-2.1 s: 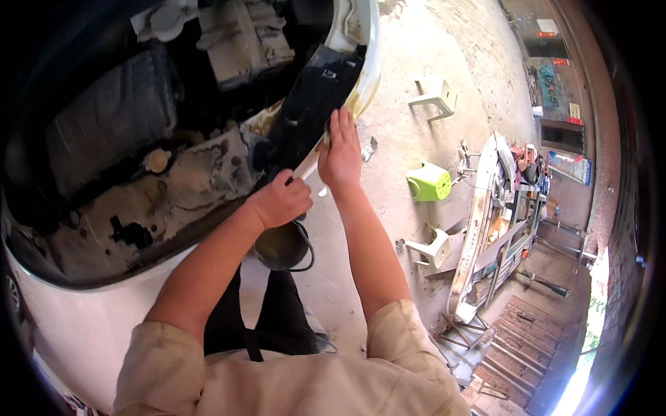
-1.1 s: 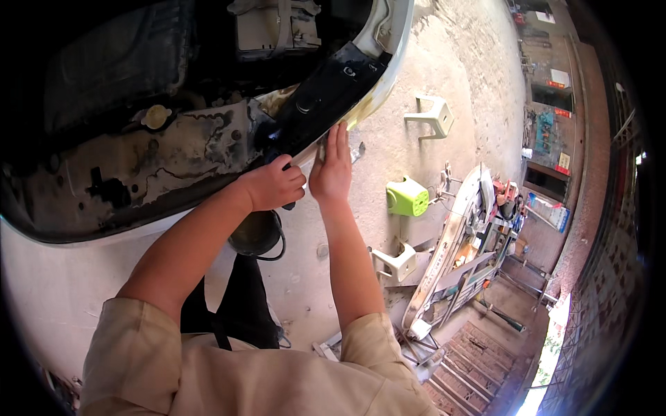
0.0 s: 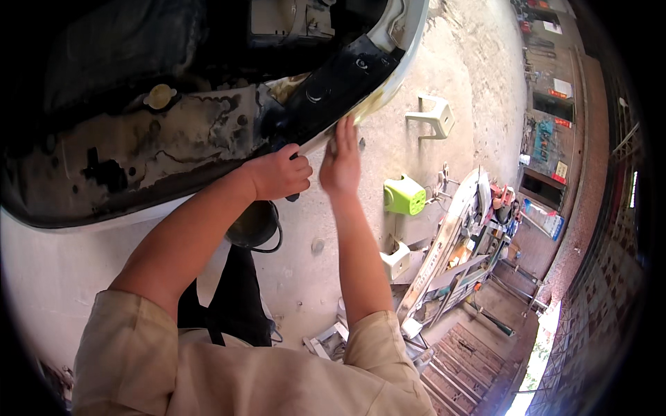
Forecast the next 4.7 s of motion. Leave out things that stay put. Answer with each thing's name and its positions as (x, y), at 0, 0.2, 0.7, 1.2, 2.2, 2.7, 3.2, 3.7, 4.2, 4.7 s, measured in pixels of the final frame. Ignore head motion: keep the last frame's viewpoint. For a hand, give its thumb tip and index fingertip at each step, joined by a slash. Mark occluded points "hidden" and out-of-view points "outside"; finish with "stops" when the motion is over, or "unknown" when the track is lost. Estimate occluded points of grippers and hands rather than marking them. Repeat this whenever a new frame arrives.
dark blue cloth: (288, 161) (288, 158) (241, 171) (238, 162) (235, 163) (233, 165) (232, 163) (226, 165) (237, 205) (242, 206)
black sanding block: (333, 144) (345, 129) (312, 154) (324, 139) (312, 144) (290, 159) (308, 141) (296, 152) (286, 234) (247, 224)
left hand: (295, 182)/(293, 183) (298, 182)/(295, 183) (241, 176)/(249, 161) (233, 168)/(239, 147) (228, 171)/(234, 149) (229, 170)/(235, 149) (226, 168)/(234, 148) (222, 168)/(232, 150) (245, 197)/(250, 189) (245, 213)/(240, 202)
right hand: (330, 141)/(346, 115) (338, 131)/(356, 106) (314, 153)/(331, 122) (311, 146)/(329, 115) (299, 150)/(321, 120) (286, 161)/(313, 131) (293, 149)/(325, 117) (287, 159)/(313, 130) (282, 229)/(280, 219) (247, 223)/(256, 215)

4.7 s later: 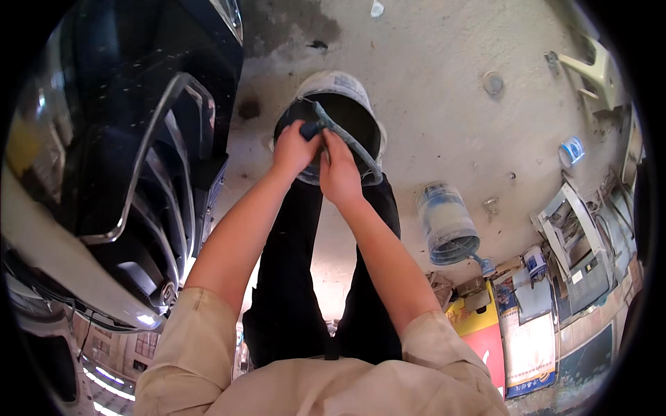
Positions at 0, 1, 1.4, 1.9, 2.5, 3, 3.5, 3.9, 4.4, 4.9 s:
dark blue cloth: (310, 130) (316, 151) (136, 253) hidden hidden (57, 168) (58, 164) (61, 161) (58, 169) (52, 169)
black sanding block: (326, 154) (334, 169) (367, 219) (385, 222) (410, 208) (406, 203) (406, 121) hidden hidden hidden
left hand: (321, 135)/(306, 125) (322, 142)/(326, 146) (152, 261)/(121, 246) unknown
right hand: (325, 153)/(332, 129) (332, 173)/(332, 152) (370, 231)/(364, 209) (385, 228)/(380, 206) (414, 218)/(409, 203) (416, 209)/(418, 196) (389, 121)/(400, 106) unknown

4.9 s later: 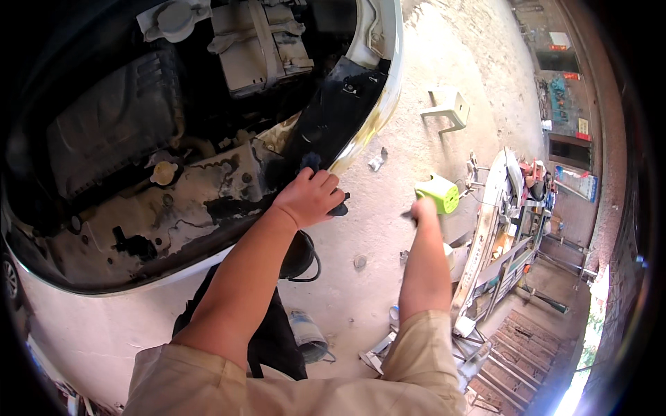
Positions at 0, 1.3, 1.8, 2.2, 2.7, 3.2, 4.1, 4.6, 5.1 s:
dark blue cloth: (336, 205) (310, 212) (309, 221) (309, 220) (303, 202) (199, 259) (185, 252) (245, 227) (248, 233)
black sanding block: (410, 215) (341, 160) (337, 169) (331, 172) (326, 152) (328, 188) (332, 247) (316, 184) (321, 185)
left hand: (328, 214)/(334, 196) (302, 224)/(308, 205) (301, 233)/(308, 211) (303, 232)/(308, 209) (300, 213)/(306, 193) (213, 272)/(197, 247) (193, 258)/(175, 229) (242, 235)/(259, 219) (246, 239)/(259, 223)
right hand: (413, 212)/(415, 211) (337, 148)/(343, 157) (331, 156)/(332, 170) (326, 156)/(328, 171) (323, 138)/(324, 149) (346, 271)/(344, 265) (334, 244)/(335, 238) (315, 167)/(318, 175) (320, 165)/(318, 176)

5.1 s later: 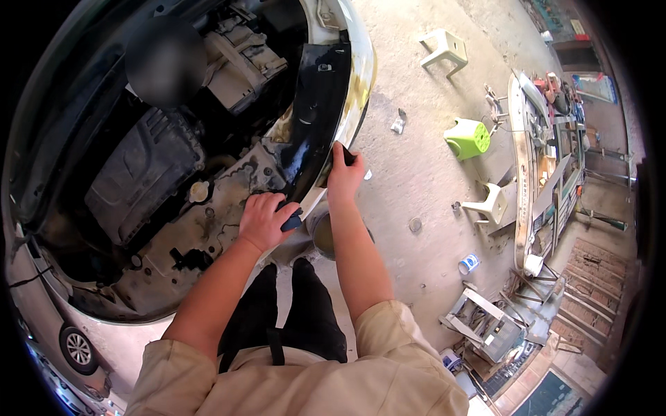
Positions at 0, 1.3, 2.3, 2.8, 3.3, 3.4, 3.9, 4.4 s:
black sanding block: (344, 158) (355, 147) (356, 144) (360, 121) (352, 132) (358, 115) (364, 96) (368, 79)
right hand: (336, 141)/(339, 151) (351, 128)/(353, 128) (352, 125)/(353, 125) (355, 103)/(357, 106) (342, 115)/(349, 116) (345, 101)/(351, 102) (353, 81)/(360, 86) (354, 67)/(363, 71)

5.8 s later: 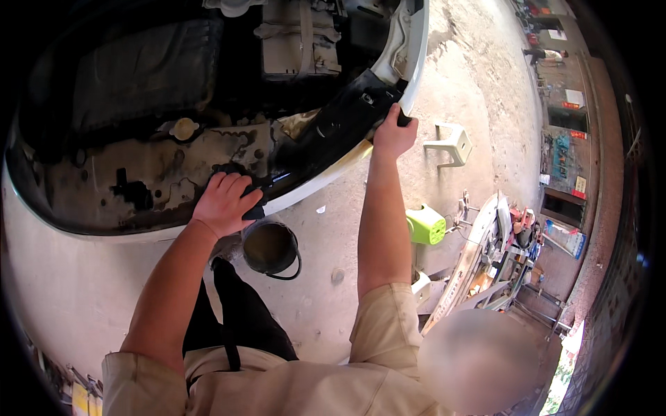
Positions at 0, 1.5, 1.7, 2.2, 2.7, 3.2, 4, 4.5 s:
dark blue cloth: (253, 206) (250, 207) (248, 205) (247, 204) (247, 203) (245, 204) (237, 202) (232, 201)
black sanding block: (398, 121) (357, 160) (351, 163) (351, 160) (329, 178) (347, 166) (370, 146) (381, 132)
left hand: (250, 216)/(256, 197) (245, 218)/(257, 193) (243, 216)/(257, 192) (241, 216)/(254, 193) (241, 214)/(255, 191) (240, 216)/(253, 192) (233, 207)/(247, 191) (228, 207)/(245, 190)
right hand: (395, 104)/(397, 117) (355, 140)/(356, 152) (350, 144)/(351, 154) (351, 141)/(350, 153) (330, 160)/(331, 169) (345, 148)/(342, 159) (371, 129)/(373, 133) (388, 117)/(384, 124)

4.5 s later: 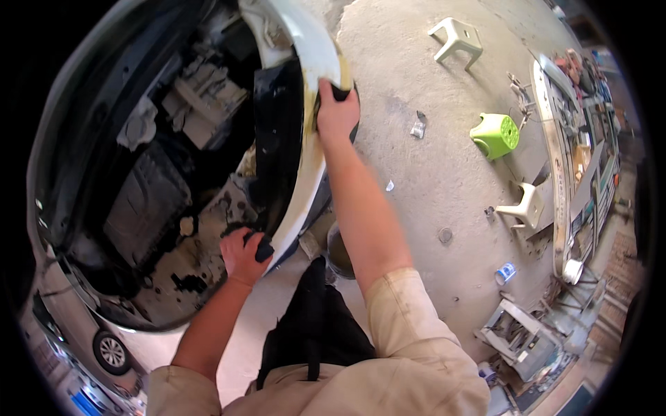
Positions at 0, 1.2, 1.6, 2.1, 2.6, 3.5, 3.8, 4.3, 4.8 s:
dark blue cloth: (261, 248) (262, 261) (258, 260) (256, 258) (247, 243) (305, 103) (291, 184) (293, 163) (304, 135)
black sanding block: (334, 97) (339, 100) (337, 93) (335, 111) (379, 139) (429, 260) (432, 256) (434, 288) (421, 276)
left hand: (265, 252)/(262, 234) (266, 263)/(265, 247) (263, 263)/(261, 247) (260, 259)/(259, 244) (254, 248)/(247, 230) (303, 108)/(303, 96) (289, 186)/(293, 175) (289, 168)/(293, 129) (304, 145)/(293, 102)
right hand: (322, 81)/(333, 87) (324, 86)/(333, 101) (327, 76)/(336, 92) (329, 88)/(331, 85) (388, 112)/(379, 125) (440, 243)/(433, 248) (443, 239)/(436, 244) (443, 273)/(438, 277) (429, 259)/(425, 264)

